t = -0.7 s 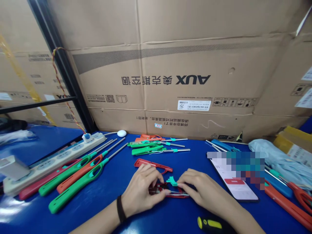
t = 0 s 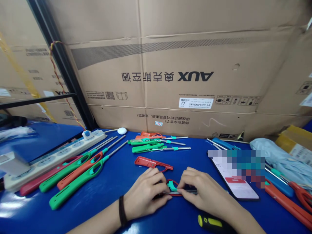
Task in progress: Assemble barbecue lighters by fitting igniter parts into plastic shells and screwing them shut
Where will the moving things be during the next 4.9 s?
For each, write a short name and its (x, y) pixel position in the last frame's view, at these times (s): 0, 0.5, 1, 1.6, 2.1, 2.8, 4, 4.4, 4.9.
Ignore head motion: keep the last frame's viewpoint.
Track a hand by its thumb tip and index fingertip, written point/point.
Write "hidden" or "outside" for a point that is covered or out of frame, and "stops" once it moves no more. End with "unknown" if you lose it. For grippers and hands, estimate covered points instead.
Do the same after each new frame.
red lighter body with metal nozzle: (172, 191) (172, 192) (171, 191) (169, 190) (169, 191) (171, 189) (165, 188) (165, 188) (169, 189)
red shell cover: (153, 163) (153, 163) (153, 163) (153, 163) (153, 163) (153, 163) (160, 159) (166, 175) (167, 182)
left hand: (170, 196)/(168, 195) (169, 195)/(169, 196) (168, 196)/(168, 196) (165, 194)/(171, 194) (166, 194)/(166, 195) (167, 194)/(171, 192) (154, 163)/(161, 159) (167, 168)/(172, 170) (167, 196)/(165, 178)
right hand: (182, 189)/(181, 195) (183, 192)/(181, 197) (186, 190)/(183, 196) (182, 191)/(179, 197) (181, 192)/(179, 199) (178, 192)/(179, 197) (181, 173)/(177, 156) (181, 181)/(173, 163) (179, 190)/(174, 178)

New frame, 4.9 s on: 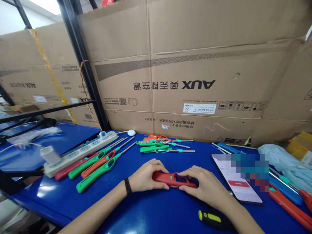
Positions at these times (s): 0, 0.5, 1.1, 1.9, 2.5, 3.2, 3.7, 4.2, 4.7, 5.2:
red lighter body with metal nozzle: (173, 185) (171, 185) (172, 180) (166, 175) (172, 198) (149, 174) (154, 178) stops
red shell cover: (172, 179) (170, 179) (172, 178) (166, 173) (172, 195) (149, 172) (154, 176) stops
teal trigger igniter piece: (175, 181) (175, 179) (174, 178) (174, 177) (164, 175) (153, 173) (158, 178) stops
left hand: (171, 191)/(170, 175) (165, 190)/(167, 177) (165, 182)/(162, 175) (163, 172)/(151, 177) (170, 192)/(157, 205) (140, 166)/(133, 178) (145, 166)/(137, 178) (146, 165)/(137, 177) (146, 165)/(138, 176) (148, 165)/(142, 177)
right hand: (182, 187)/(178, 176) (184, 185)/(178, 180) (182, 187)/(175, 176) (181, 175)/(175, 172) (181, 176)/(181, 191) (184, 175)/(182, 162) (179, 179)/(178, 178) (179, 180)/(175, 179) (177, 185)/(177, 178) (178, 179)/(177, 180)

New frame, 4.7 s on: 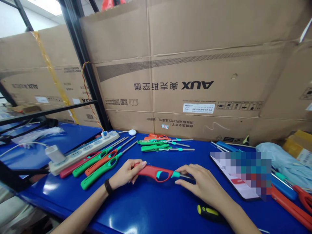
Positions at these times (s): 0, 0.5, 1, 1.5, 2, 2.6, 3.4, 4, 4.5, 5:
red lighter body with metal nozzle: (155, 174) (156, 174) (157, 177) (164, 173) (168, 173) (166, 168) (168, 173) (169, 173) (168, 172) (171, 173)
red shell cover: (155, 172) (156, 173) (156, 176) (163, 171) (167, 171) (166, 167) (168, 171) (168, 172) (167, 170) (170, 171)
teal trigger igniter piece: (158, 175) (160, 174) (160, 178) (167, 174) (173, 171) (170, 170) (173, 173) (174, 174) (173, 172) (178, 175)
black and yellow screwdriver: (211, 212) (211, 212) (211, 212) (211, 212) (211, 212) (211, 212) (211, 212) (211, 212) (211, 212) (184, 170)
left hand: (147, 163)/(140, 173) (149, 163)/(143, 174) (150, 167)/(142, 176) (154, 175)/(159, 169) (148, 163)/(148, 162) (150, 157)/(148, 159) (152, 164)/(152, 167) (151, 175)/(154, 173) (153, 172)/(155, 169) (163, 176)/(164, 165)
right hand: (177, 181)/(177, 175) (178, 176)/(177, 177) (178, 178)/(177, 183) (187, 173)/(182, 169) (194, 177)/(187, 174) (186, 171)/(185, 172) (189, 166)/(191, 174) (188, 167)/(192, 175) (195, 171)/(196, 176) (183, 178)/(182, 173)

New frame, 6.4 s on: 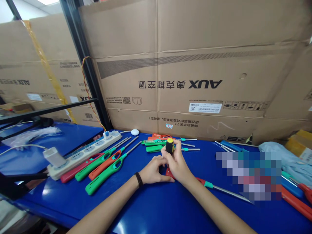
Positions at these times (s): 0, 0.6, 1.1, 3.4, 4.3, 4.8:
black and yellow screwdriver: (169, 147) (174, 147) (169, 152) (172, 150) (174, 149) (176, 154)
right hand: (165, 147)/(168, 145) (169, 145)/(172, 143) (170, 145)/(167, 146) (170, 144)/(169, 144) (176, 142)/(168, 140) (168, 146)/(168, 149)

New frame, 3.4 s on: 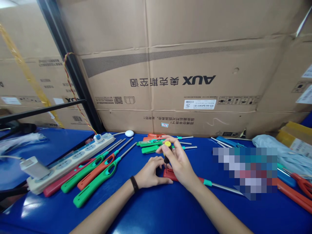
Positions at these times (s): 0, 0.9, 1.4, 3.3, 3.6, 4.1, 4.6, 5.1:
red lighter body with metal nozzle: (179, 177) (179, 177) (179, 177) (176, 175) (178, 174) (176, 170) stops
red shell cover: (178, 176) (178, 176) (178, 176) (175, 174) (177, 173) (175, 169) stops
teal trigger igniter piece: hidden hidden hidden hidden (185, 174) (182, 172) (177, 169) (178, 172)
black and yellow screwdriver: (167, 151) (170, 150) (172, 155) (171, 143) (210, 133) (207, 169) (204, 175) (204, 178)
left hand: (173, 183)/(169, 169) (173, 184)/(170, 169) (173, 183)/(169, 169) (173, 182)/(168, 168) (171, 181)/(167, 169) (170, 168)/(168, 168) (165, 157)/(161, 165) (167, 160)/(163, 165)
right hand: (165, 145)/(164, 145) (172, 142)/(163, 140) (163, 147)/(163, 150) (156, 135)/(167, 139) (191, 121)/(196, 132) (199, 173)/(199, 171) (193, 172)/(195, 176) (195, 174)/(195, 177)

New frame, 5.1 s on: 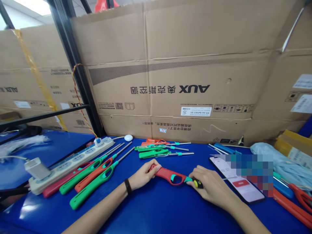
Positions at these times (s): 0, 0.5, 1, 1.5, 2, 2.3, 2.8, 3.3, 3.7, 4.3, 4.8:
red lighter body with metal nozzle: (169, 175) (152, 185) (81, 173) (84, 175) stops
red shell cover: (168, 174) (152, 184) (81, 172) (84, 175) stops
teal trigger igniter piece: (173, 177) (158, 181) hidden hidden hidden hidden hidden hidden hidden hidden hidden
black and yellow screwdriver: (198, 185) (203, 183) (199, 185) (201, 180) (199, 180) (198, 178) (198, 185) (200, 184) (202, 184) (204, 173) (199, 176)
green lighter shell with igniter parts: (152, 155) (152, 155) (152, 155) (152, 155) (157, 155) (159, 166) (157, 190) (161, 191) (162, 189) (164, 187) (165, 192)
green shell cover: (154, 153) (154, 153) (154, 153) (154, 153) (159, 153) (160, 164) (155, 171) (150, 169) stops
metal nozzle with teal collar and wires: (180, 154) (180, 154) (180, 154) (180, 154) (180, 154) (184, 168) (193, 190) (191, 182) (193, 179) (196, 169) (194, 175)
left hand: (162, 166)/(159, 171) (156, 181)/(153, 195) (89, 164)/(84, 175) (138, 158)/(138, 157) (158, 159)/(159, 155) (159, 170)/(160, 165) (156, 168)/(155, 169) (169, 206)/(171, 187) (167, 200)/(168, 181) (168, 192)/(169, 184) (172, 192)/(170, 191)
right hand: (190, 180)/(190, 184) (191, 174)/(183, 167) (187, 178)/(180, 174) (189, 174)/(183, 173) (190, 176)/(183, 176) (189, 175)/(183, 170) (192, 192)/(189, 191) (191, 184)/(183, 181) (187, 181)/(181, 179) (192, 166)/(189, 164) (194, 174)/(191, 174)

